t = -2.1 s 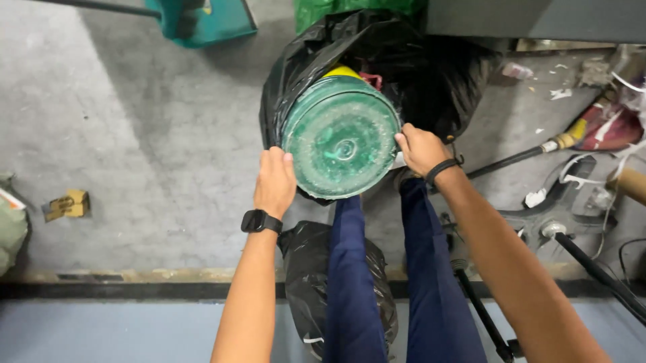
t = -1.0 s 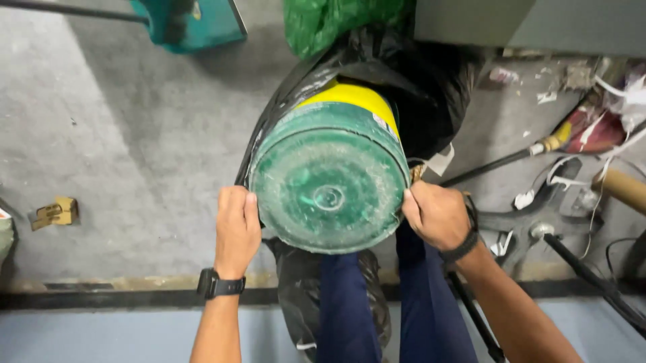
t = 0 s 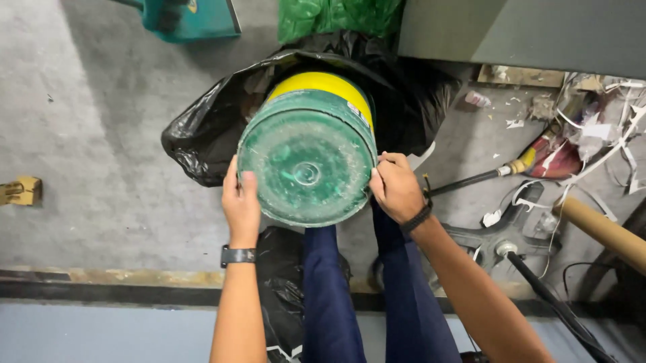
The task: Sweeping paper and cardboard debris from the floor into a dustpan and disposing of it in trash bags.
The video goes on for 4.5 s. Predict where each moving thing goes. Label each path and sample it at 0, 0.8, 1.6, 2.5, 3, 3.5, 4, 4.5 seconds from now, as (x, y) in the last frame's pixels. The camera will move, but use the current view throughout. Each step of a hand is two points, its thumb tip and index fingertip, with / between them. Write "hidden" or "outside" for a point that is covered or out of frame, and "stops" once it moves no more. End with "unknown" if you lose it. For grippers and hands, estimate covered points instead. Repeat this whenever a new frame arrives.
green paint bucket with yellow label: (308, 151) (302, 158) (367, 303) hidden hidden outside (70, 287) (63, 227)
open black trash bag: (323, 71) (320, 74) (331, 88) (366, 117) (330, 122) (349, 126) (367, 124) (381, 121)
left hand: (247, 175)/(235, 160) (223, 209)/(220, 197) (218, 275)/(215, 257) unknown
right hand: (374, 172)/(381, 182) (411, 129)/(422, 129) (445, 150)/(441, 161) (464, 136)/(462, 139) (473, 131)/(475, 132) (481, 141)/(481, 142) (488, 143)/(487, 149) (489, 148)/(489, 155)

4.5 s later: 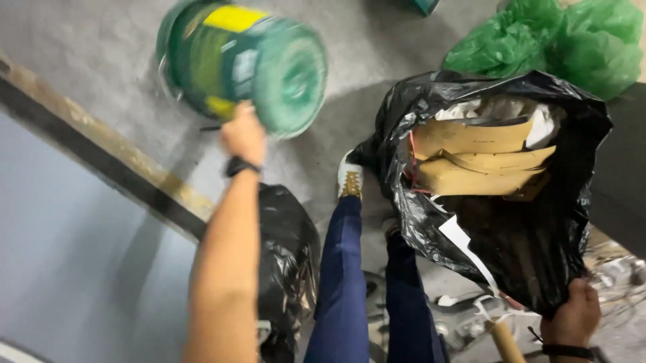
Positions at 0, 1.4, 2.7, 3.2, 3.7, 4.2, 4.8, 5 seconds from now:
green paint bucket with yellow label: (242, 67) outside stops
open black trash bag: (490, 187) (541, 257) (481, 294) (471, 275) (498, 288) outside outside outside
left hand: (246, 117)/(249, 107) (407, 247)/(389, 233) (409, 172)/(393, 166) (326, 182)/(318, 181) (411, 239)/(369, 208) (505, 285)/(448, 281) outside outside
right hand: (580, 279)/(568, 281) (635, 325)/(636, 319) outside/(561, 361) outside outside/(521, 361) outside outside outside

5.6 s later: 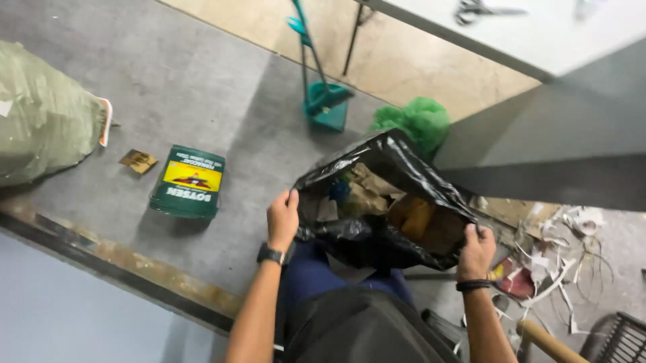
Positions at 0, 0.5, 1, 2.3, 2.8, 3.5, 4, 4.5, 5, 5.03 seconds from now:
open black trash bag: (382, 202) (275, 140) (157, 61) outside outside outside stops
teal broom with gray handle: (315, 55) (315, 55) (315, 55) (315, 55) (307, 52) (244, 80) (258, 163) (304, 269) (427, 299) (433, 297)
teal long-handled dustpan: (326, 109) (326, 109) (326, 109) (326, 109) (326, 109) (291, 97) (352, 152) (390, 188) (378, 182) (377, 182)
left hand: (293, 192)/(296, 197) (122, 161)/(136, 177) outside outside outside (212, 15)/(192, 27) (282, 120)/(274, 121) (360, 168)/(355, 173) (374, 162)/(375, 173) (370, 166)/(370, 177)
right hand: (474, 225)/(472, 229) (308, 100)/(308, 105) outside outside (298, 14)/(300, 44) (198, 37)/(205, 46) (203, 144)/(219, 151) (259, 268)/(257, 269) (412, 308)/(407, 301) (419, 306)/(413, 298)

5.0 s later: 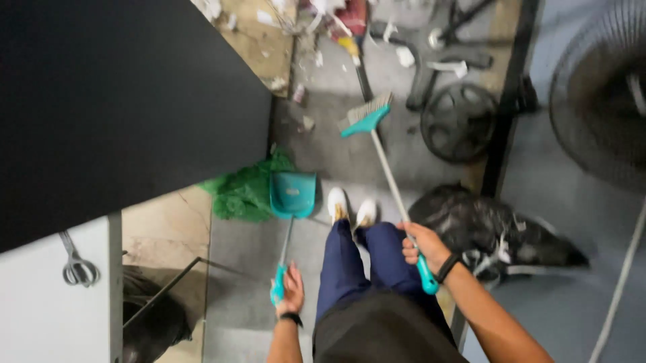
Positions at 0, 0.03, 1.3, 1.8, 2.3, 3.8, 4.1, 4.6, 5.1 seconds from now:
teal broom with gray handle: (394, 187) (390, 180) hidden hidden (312, 175) (331, 189) (332, 215) (344, 288) (351, 347)
red soft broom with black handle: (353, 52) (353, 52) (353, 52) (363, 43) (390, 75) (415, 234) (416, 336) outside (439, 293)
right hand: (406, 225)/(399, 228) (402, 217)/(395, 221) (375, 127)/(386, 122) (397, 104)/(402, 99) (424, 139)/(429, 133) outside/(466, 352) outside outside (503, 351)/(482, 337)

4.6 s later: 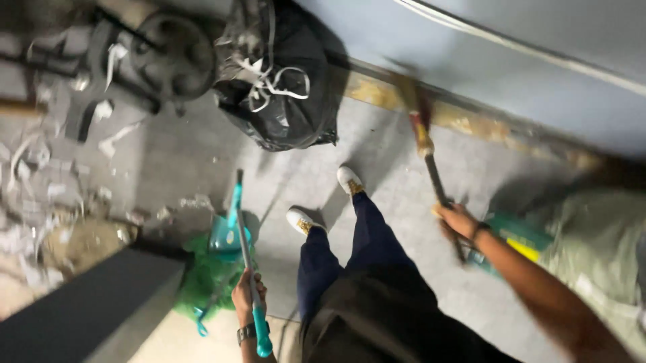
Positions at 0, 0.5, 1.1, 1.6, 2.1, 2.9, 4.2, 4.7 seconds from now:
teal broom with gray handle: (246, 257) (291, 269) (140, 197) outside outside outside outside outside
red soft broom with black handle: (426, 146) (346, 110) stops
brown cardboard tube: (76, 307) (76, 307) (76, 307) (76, 307) (76, 307) (76, 307) (63, 239) (165, 171)
left hand: (248, 268)/(254, 272) (298, 287)/(311, 293) (164, 200)/(178, 199) outside unknown
right hand: (435, 208)/(440, 220) (368, 83)/(345, 106) (203, 204)/(203, 200) (4, 172)/(4, 158) outside outside outside outside

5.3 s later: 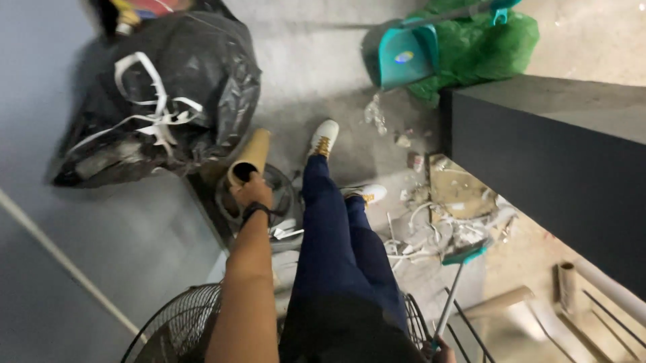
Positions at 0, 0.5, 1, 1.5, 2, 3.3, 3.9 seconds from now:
teal broom with gray handle: (450, 297) (452, 295) (438, 299) (450, 305) (494, 293) (445, 274) (483, 288)
flat brown board: (462, 194) (462, 194) (462, 194) (462, 194) (462, 194) (465, 184) (557, 245)
left hand: (262, 186)/(259, 181) (258, 183)/(247, 184) (264, 175)/(250, 171) (448, 169)/(441, 159) (423, 195)/(415, 188) (435, 163)/(437, 155) (517, 231)/(527, 227)
right hand: (431, 332)/(428, 334) (436, 328)/(429, 333) (414, 320)/(406, 319) (410, 303)/(392, 301) (457, 296)/(451, 294) (424, 275)/(422, 273) (444, 295)/(439, 293)

